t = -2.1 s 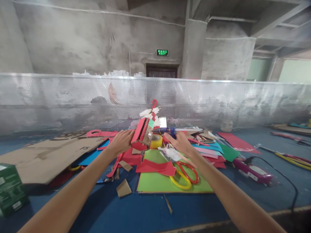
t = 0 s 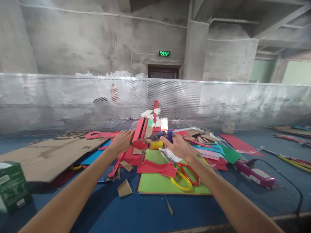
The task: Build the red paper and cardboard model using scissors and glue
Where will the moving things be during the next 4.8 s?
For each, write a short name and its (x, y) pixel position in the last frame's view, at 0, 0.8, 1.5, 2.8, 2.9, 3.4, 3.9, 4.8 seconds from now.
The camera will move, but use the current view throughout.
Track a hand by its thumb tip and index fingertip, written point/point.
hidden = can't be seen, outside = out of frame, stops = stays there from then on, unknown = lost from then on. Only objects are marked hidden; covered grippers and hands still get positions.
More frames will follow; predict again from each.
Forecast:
blue glue gun: (166, 135) (171, 132) (178, 127) (166, 139) (167, 139) (173, 130) (166, 139) (178, 127)
left hand: (132, 140)/(135, 134) (132, 141)/(135, 134) (136, 144)/(138, 138) (134, 141)/(137, 135) (134, 142)/(136, 136) (137, 145)/(139, 137) (133, 143)/(138, 136) (135, 145)/(139, 136)
right hand: (162, 137)/(171, 146) (166, 134)/(172, 142) (174, 128)/(179, 138) (162, 143)/(168, 146) (162, 143)/(169, 146) (169, 132)/(175, 141) (162, 143)/(170, 148) (174, 129)/(177, 137)

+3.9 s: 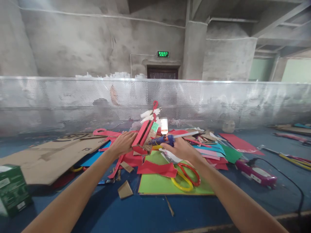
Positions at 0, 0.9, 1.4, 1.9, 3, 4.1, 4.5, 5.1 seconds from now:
blue glue gun: (166, 140) (178, 127) (175, 130) (170, 137) (173, 131) (173, 134) (173, 134) (178, 128)
left hand: (134, 144)/(139, 136) (136, 146)/(139, 137) (134, 144)/(139, 137) (135, 143)/(138, 137) (136, 144)/(139, 137) (135, 144)/(138, 136) (136, 144)/(139, 135) (139, 148)/(139, 137)
right hand: (162, 144)/(170, 148) (174, 129)/(177, 137) (170, 132)/(177, 140) (166, 141)/(169, 143) (169, 133)/(173, 140) (168, 137)/(173, 140) (169, 138)/(174, 141) (173, 130)/(178, 138)

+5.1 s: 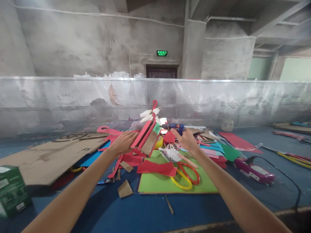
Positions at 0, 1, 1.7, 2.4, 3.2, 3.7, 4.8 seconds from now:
red paper and cardboard model: (146, 138) (140, 133) (141, 134) (141, 134) (141, 134) (144, 134) (153, 140)
blue glue gun: (177, 127) (173, 140) (176, 151) stops
red paper strip: (155, 168) (155, 168) (155, 168) (143, 171) (157, 157) (167, 143) (175, 132)
left hand: (139, 148)/(139, 136) (132, 141)/(134, 136) (130, 142)/(134, 135) (131, 142)/(135, 136) (132, 142)/(134, 136) (136, 142)/(137, 135) (144, 147)/(144, 139)
right hand: (172, 129)/(177, 137) (175, 147)/(179, 147) (152, 178)/(149, 168) (153, 173)/(150, 172) (157, 152)/(156, 146) (168, 133)/(163, 128) (175, 127)/(173, 128)

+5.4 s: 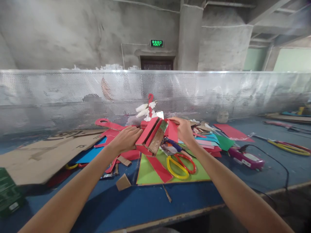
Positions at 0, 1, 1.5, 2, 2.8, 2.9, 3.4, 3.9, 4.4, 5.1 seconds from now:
red paper and cardboard model: (151, 136) (149, 135) (148, 135) (148, 133) (145, 132) (145, 132) (146, 136) (146, 137) (147, 137) (146, 133)
red paper strip: (173, 130) (164, 133) (166, 128) (165, 130) (158, 131) (152, 135) (154, 142) (154, 142) (154, 142) (153, 139)
left hand: (144, 143)/(143, 135) (142, 141)/(141, 135) (141, 141)/(141, 134) (141, 139)/(140, 135) (139, 139)/(139, 133) (139, 140)/(139, 132) (138, 136)/(139, 136) (139, 136)/(139, 137) (138, 137)/(139, 138) (141, 143)/(141, 135)
right hand: (171, 125)/(166, 121) (165, 131)/(159, 126) (164, 129)/(158, 126) (164, 130)/(156, 123) (163, 136)/(155, 125) (166, 129)/(158, 120) (160, 126)/(160, 122) (161, 126)/(161, 122) (162, 125)/(161, 122) (163, 124)/(162, 115)

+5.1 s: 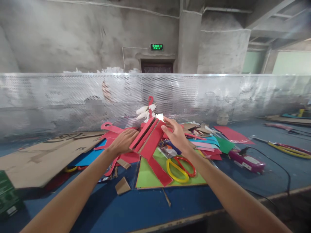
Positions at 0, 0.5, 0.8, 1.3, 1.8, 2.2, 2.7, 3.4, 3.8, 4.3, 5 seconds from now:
red paper and cardboard model: (146, 136) (144, 132) (144, 132) (145, 133) (145, 131) (145, 131) (145, 130) (145, 134) (145, 133) (145, 138) (141, 131)
red paper strip: (153, 141) (151, 133) (151, 131) (152, 128) (152, 126) (151, 127) (150, 129) (149, 138) (149, 137) (149, 143) (145, 129)
left hand: (141, 145)/(141, 137) (141, 145)/(141, 133) (142, 145)/(141, 133) (140, 143)/(142, 133) (139, 141)/(141, 132) (141, 142)/(140, 133) (140, 142)/(140, 132) (141, 145)/(140, 135) (141, 146)/(141, 135) (141, 148)/(141, 137) (127, 140)/(136, 133)
right hand: (163, 126)/(162, 118) (154, 146)/(148, 149) (153, 146)/(148, 149) (154, 137)/(153, 140) (155, 136)/(152, 135) (152, 140)/(149, 141) (150, 147)/(146, 147) (154, 153)/(145, 132) (150, 154)/(144, 131) (154, 147)/(149, 125) (147, 167)/(134, 144)

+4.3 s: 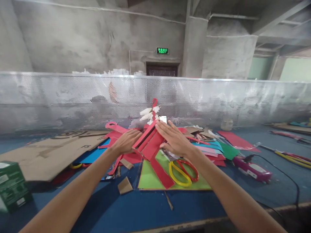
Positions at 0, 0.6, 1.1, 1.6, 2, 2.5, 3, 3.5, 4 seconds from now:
red paper and cardboard model: (149, 139) (144, 132) (145, 136) (140, 141) (136, 139) (136, 137) (138, 138) (141, 138) (143, 140)
blue glue gun: (166, 144) (166, 144) (166, 144) (166, 144) (174, 146) (173, 132) (167, 129) stops
red paper strip: (153, 144) (148, 130) (148, 130) hidden hidden hidden hidden hidden hidden
left hand: (144, 149)/(144, 138) (131, 141)/(139, 133) (133, 141)/(136, 142) (130, 137)/(130, 133) (127, 138)/(128, 132) (127, 135)/(127, 129) (129, 135)/(129, 128) (131, 135)/(132, 127) (133, 136)/(133, 129)
right hand: (157, 148)/(154, 126) (150, 168)/(139, 145) (169, 132)/(166, 124) (167, 135)/(165, 132) (174, 154)/(183, 152) (172, 139)/(176, 140) (168, 138)/(170, 139) (164, 131)/(171, 139) (164, 131)/(169, 138)

